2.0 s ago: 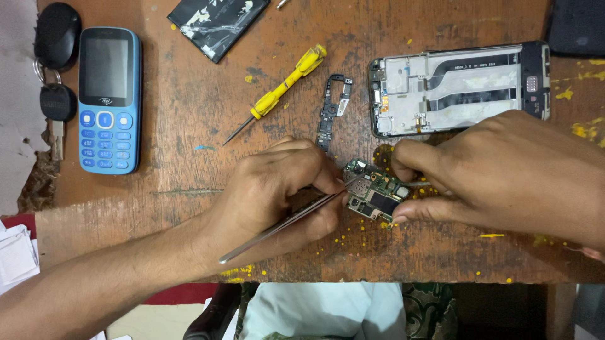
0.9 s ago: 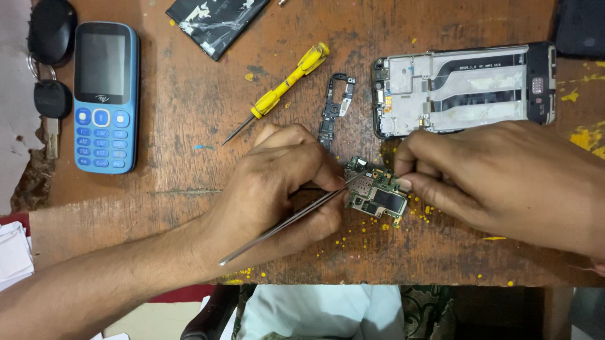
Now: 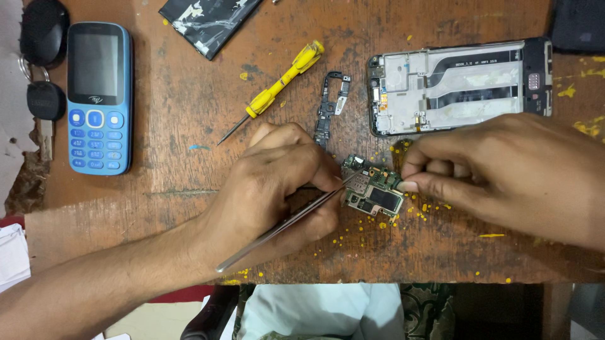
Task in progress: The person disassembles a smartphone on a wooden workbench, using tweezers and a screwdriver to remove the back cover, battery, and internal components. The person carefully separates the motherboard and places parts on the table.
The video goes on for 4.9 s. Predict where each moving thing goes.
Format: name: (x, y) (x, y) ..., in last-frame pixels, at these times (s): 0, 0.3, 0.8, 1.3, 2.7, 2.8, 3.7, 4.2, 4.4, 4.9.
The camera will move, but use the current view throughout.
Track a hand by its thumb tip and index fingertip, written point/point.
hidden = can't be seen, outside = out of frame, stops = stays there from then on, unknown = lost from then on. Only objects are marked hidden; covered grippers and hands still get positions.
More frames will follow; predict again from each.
metal tweezers: (289, 222) (291, 220) (291, 220) (287, 214) stops
right hand: (420, 192)/(421, 187) (421, 189)/(427, 173) (384, 193)/(396, 148) (385, 187)/(387, 157) (385, 191)/(382, 159) (385, 193)/(382, 161) (385, 190)/(384, 161) (395, 214)/(381, 158) (409, 230)/(401, 153) (405, 223)/(407, 165)

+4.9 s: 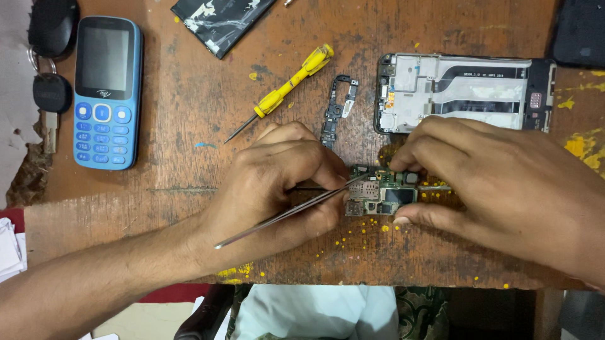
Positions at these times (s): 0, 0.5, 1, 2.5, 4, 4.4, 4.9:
right hand: (406, 226)/(409, 169) (409, 218)/(399, 161) (409, 216)/(398, 161) (409, 216)/(394, 164) (409, 221)/(383, 178) (407, 223)/(381, 178) (426, 212)/(387, 181)

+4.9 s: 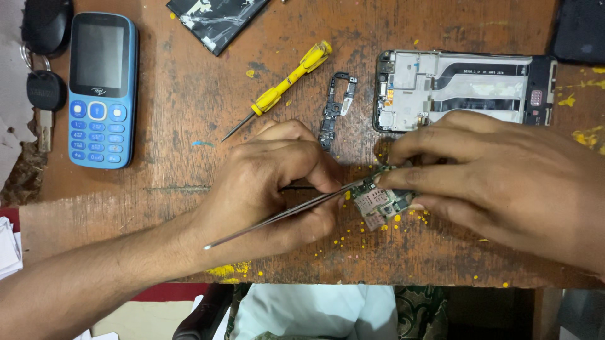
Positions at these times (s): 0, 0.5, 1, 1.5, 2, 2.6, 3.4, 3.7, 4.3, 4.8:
metal tweezers: (285, 214) (286, 221) (283, 224) (287, 228) (281, 212) (281, 221) (285, 224) (283, 225) (284, 231) (282, 233)
green phone motherboard: (384, 195) (392, 190) (389, 181) (384, 176) stops
left hand: (327, 212)/(317, 199) (333, 221)/(325, 212) (324, 223)/(318, 210) (326, 227)/(319, 213) (331, 213)/(319, 199) (327, 222)/(318, 208) (333, 223)/(325, 212) (326, 223)/(317, 210) (325, 230)/(318, 212) (324, 225)/(321, 215)
right hand: (427, 210)/(387, 179) (449, 196)/(391, 189) (430, 224)/(403, 186) (408, 229)/(383, 198) (416, 224)/(387, 203) (422, 221)/(386, 201) (426, 215)/(385, 203) (421, 216)/(387, 204) stops

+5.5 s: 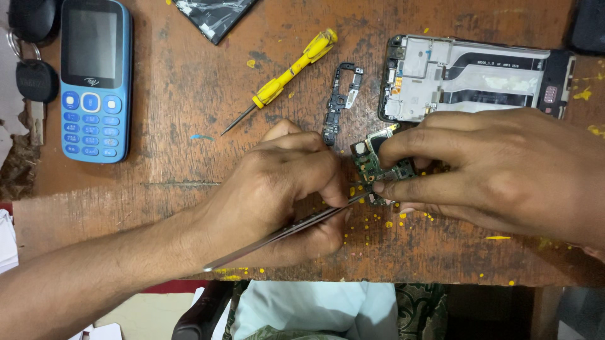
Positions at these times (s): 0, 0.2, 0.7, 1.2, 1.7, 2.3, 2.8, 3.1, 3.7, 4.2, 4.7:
metal tweezers: (287, 230) (286, 231) (284, 229) (286, 227) (286, 225) (284, 225) (287, 222) (286, 221) (286, 230) (270, 233) (283, 221)
left hand: (327, 222)/(324, 211) (327, 221)/(324, 212) (325, 219)/(322, 209) (327, 222)/(323, 207) (328, 222)/(324, 208) (327, 220)/(323, 206) (327, 218)/(323, 206) (327, 217)/(323, 205) (335, 226)/(325, 217) (321, 228)/(338, 214) (345, 201)/(349, 174)
right hand: (427, 217)/(387, 196) (429, 215)/(388, 195) (432, 216)/(393, 196) (428, 216)/(394, 195) (427, 215)/(393, 193) (428, 215)/(384, 194) (433, 213)/(382, 190) (434, 210)/(384, 190) (435, 215)/(392, 188) (414, 210)/(395, 186) (409, 213)/(389, 180)

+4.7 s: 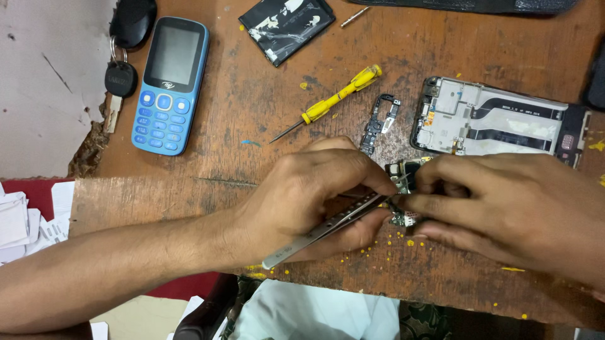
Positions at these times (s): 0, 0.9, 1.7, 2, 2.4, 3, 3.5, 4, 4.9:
metal tweezers: (327, 229) (324, 198) (327, 231) (326, 235) (326, 237) (324, 237) stops
left hand: (384, 217)/(390, 194) (379, 214)/(384, 191) (373, 226)/(372, 219) stops

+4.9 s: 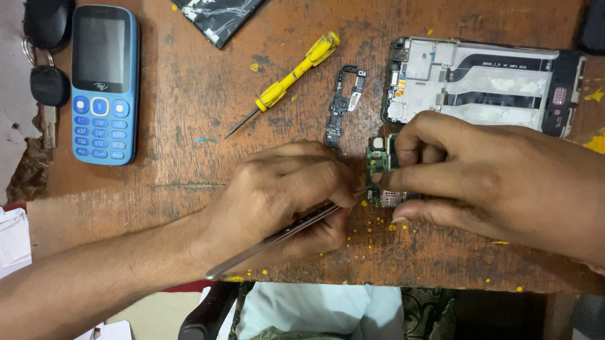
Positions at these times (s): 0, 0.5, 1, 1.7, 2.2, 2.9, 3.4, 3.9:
metal tweezers: (286, 232) (287, 231) (286, 232) (287, 235) (289, 240) (290, 242) (291, 246) (290, 248)
left hand: (342, 218)/(338, 203) (340, 223)/(337, 206) (341, 218)/(337, 206) (344, 222)/(341, 206) (351, 221)/(342, 210) (344, 224)/(340, 208) (346, 219)/(342, 207) (334, 227)/(330, 213)

